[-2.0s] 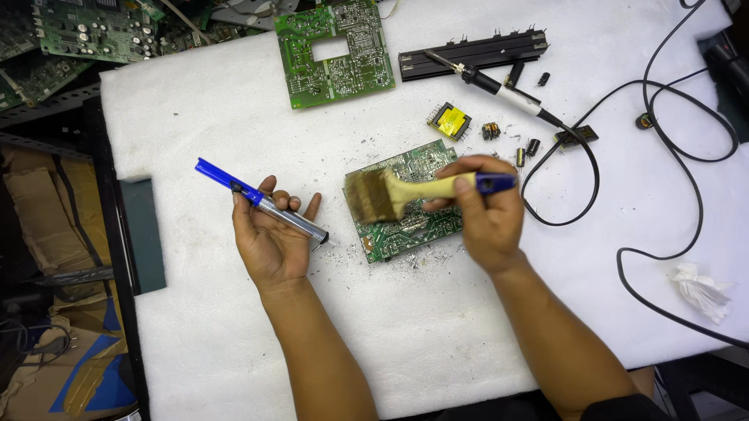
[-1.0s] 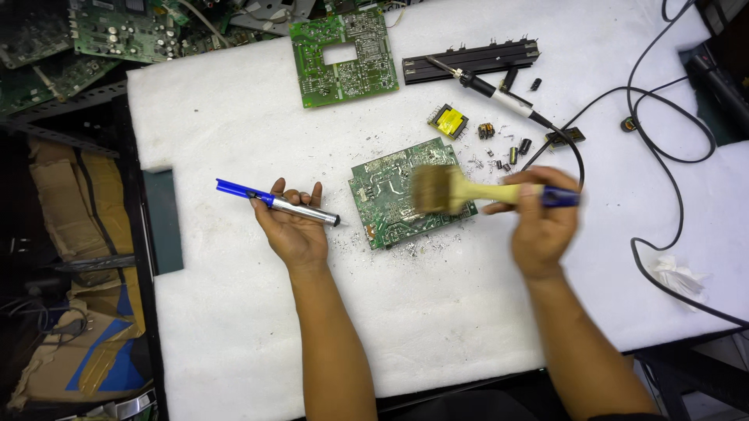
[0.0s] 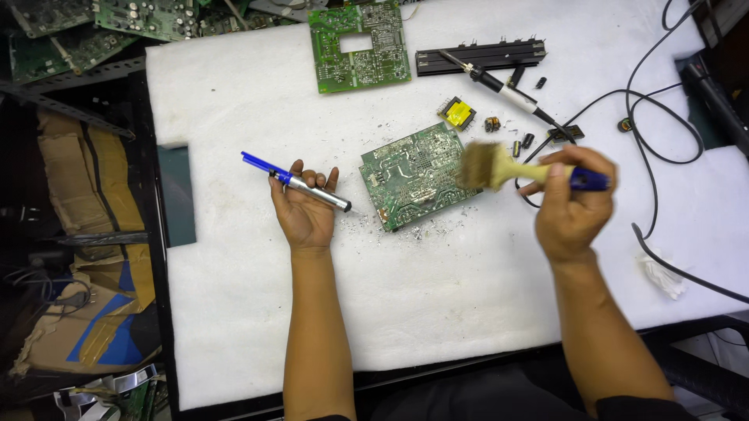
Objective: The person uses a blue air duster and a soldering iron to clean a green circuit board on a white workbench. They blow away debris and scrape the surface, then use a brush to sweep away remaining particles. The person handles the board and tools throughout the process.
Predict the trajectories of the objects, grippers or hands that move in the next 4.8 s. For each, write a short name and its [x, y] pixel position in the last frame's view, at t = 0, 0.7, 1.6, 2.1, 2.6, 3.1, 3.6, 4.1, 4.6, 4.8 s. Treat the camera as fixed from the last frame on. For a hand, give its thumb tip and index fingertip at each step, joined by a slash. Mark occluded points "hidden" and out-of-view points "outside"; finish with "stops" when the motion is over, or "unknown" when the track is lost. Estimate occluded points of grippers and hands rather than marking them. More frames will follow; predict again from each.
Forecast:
paintbrush with cream and blue handle: [530, 172] [474, 165] [526, 143] [531, 160] [456, 162] [415, 154] [461, 142] [536, 160] [474, 172] [503, 129]
right hand: [561, 164]/[568, 151] [501, 160]/[500, 151] [552, 138]/[560, 128] [560, 159]/[567, 146] [484, 154]/[484, 147] [436, 146]/[434, 135] [485, 134]/[484, 128] [562, 164]/[566, 158] [500, 170]/[502, 166] [517, 130]/[519, 125]

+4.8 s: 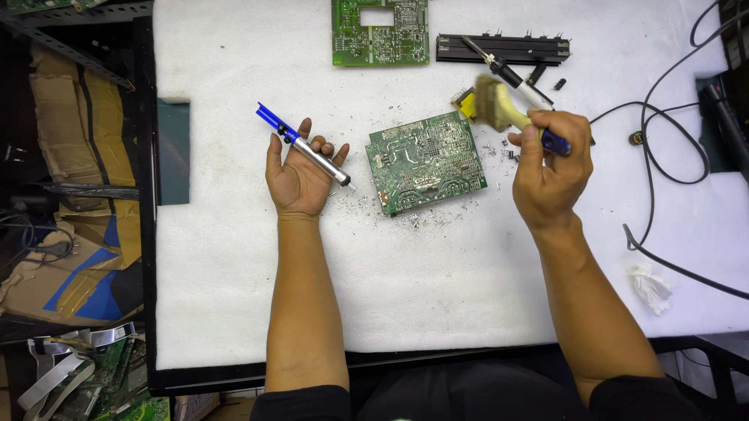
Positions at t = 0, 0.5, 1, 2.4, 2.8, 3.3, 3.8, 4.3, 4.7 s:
paintbrush with cream and blue handle: [520, 120] [444, 144] [452, 158] [484, 169] [455, 165] [511, 177] [565, 137] [619, 77] [613, 81]
right hand: [534, 123]/[537, 119] [464, 146]/[466, 145] [473, 157]/[472, 152] [508, 171]/[509, 166] [474, 164]/[475, 159] [543, 172]/[541, 170] [583, 152]/[582, 158] [656, 102]/[669, 99] [647, 119]/[650, 108]

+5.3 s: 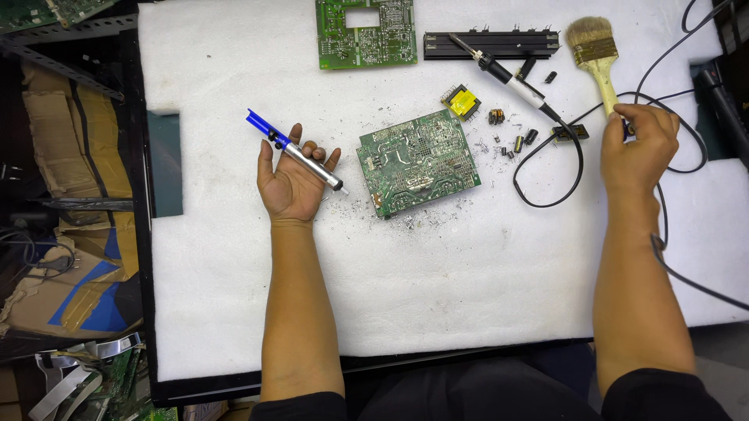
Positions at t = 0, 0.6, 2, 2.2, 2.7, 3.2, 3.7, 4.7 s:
blue and silver desoldering pump: [294, 151] [291, 151] [292, 151] [292, 150] [281, 161] [365, 143] [383, 137] [388, 144]
soldering iron: [509, 80] [506, 79] [538, 141] [538, 139] [529, 145] [561, 142] [560, 136] [533, 142]
dark green circuit board: [418, 164] [418, 164] [418, 164] [418, 164] [418, 164] [425, 157] [428, 159] [399, 160]
left hand: [265, 143]/[297, 131] [260, 143]/[297, 129] [264, 145]/[299, 130] [264, 144]/[299, 129] [263, 158]/[281, 141] [344, 143]/[364, 119] [369, 136]/[383, 117] [377, 140]/[394, 121]
right hand: [621, 117]/[617, 107] [527, 84]/[519, 89] [552, 130]/[528, 132] [553, 129]/[528, 132] [531, 132]/[522, 138] [559, 131]/[548, 139] [558, 130]/[546, 140] [519, 145]/[515, 151]

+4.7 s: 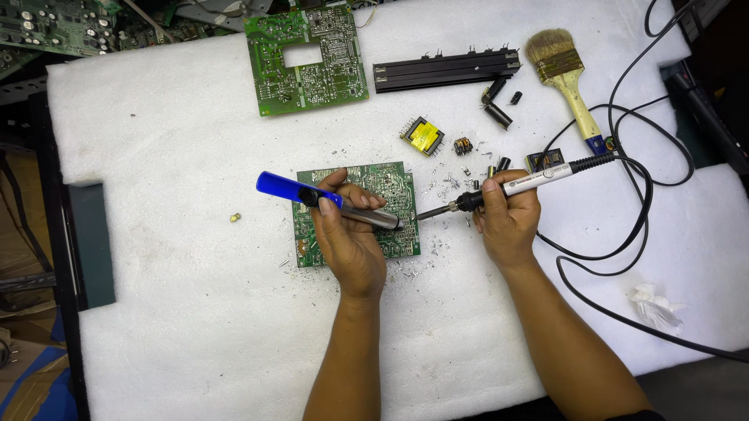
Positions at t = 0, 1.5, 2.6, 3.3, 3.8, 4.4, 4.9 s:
soldering iron: [503, 189] [492, 190] [489, 200] [489, 205] [491, 203] [495, 191] [493, 193]
left hand: [321, 202]/[340, 175] [331, 198]/[350, 175] [348, 202]/[357, 176] stops
right hand: [489, 181]/[487, 188] [478, 184]/[476, 190] [470, 197]/[472, 199] [465, 204]/[469, 203] [470, 202]/[473, 200] [478, 186]/[478, 189] [476, 191]/[476, 192]

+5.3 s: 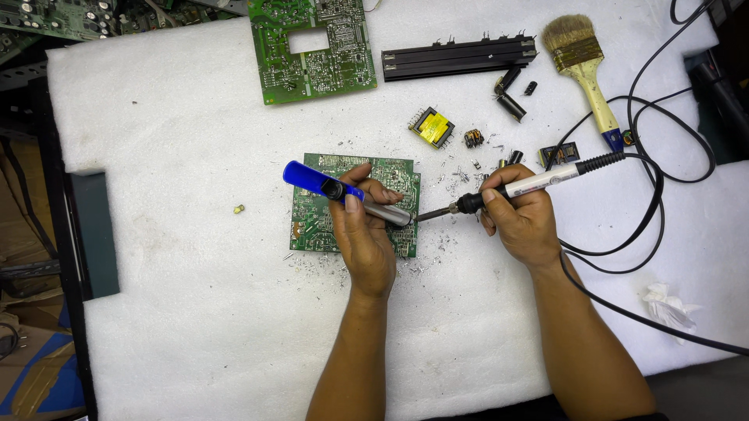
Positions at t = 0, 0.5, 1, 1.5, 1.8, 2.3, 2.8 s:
blue and silver desoldering pump: [353, 196] [380, 203] [276, 238] [289, 223] [314, 203] [322, 200] [325, 199]
soldering iron: [506, 191] [535, 174] [519, 176] [512, 181] [508, 184] [505, 188] [504, 192]
left hand: [349, 199]/[363, 170] [399, 208]/[412, 189] [196, 252]/[286, 258] [246, 222]/[272, 194] [278, 210]/[301, 176] [292, 206]/[313, 172] [298, 205]/[316, 171]
right hand: [484, 190]/[485, 189] [522, 165]/[521, 169] [505, 166]/[503, 171] [496, 173]/[494, 175] [494, 175]/[492, 176] [490, 182]/[487, 182] [487, 188]/[487, 187]

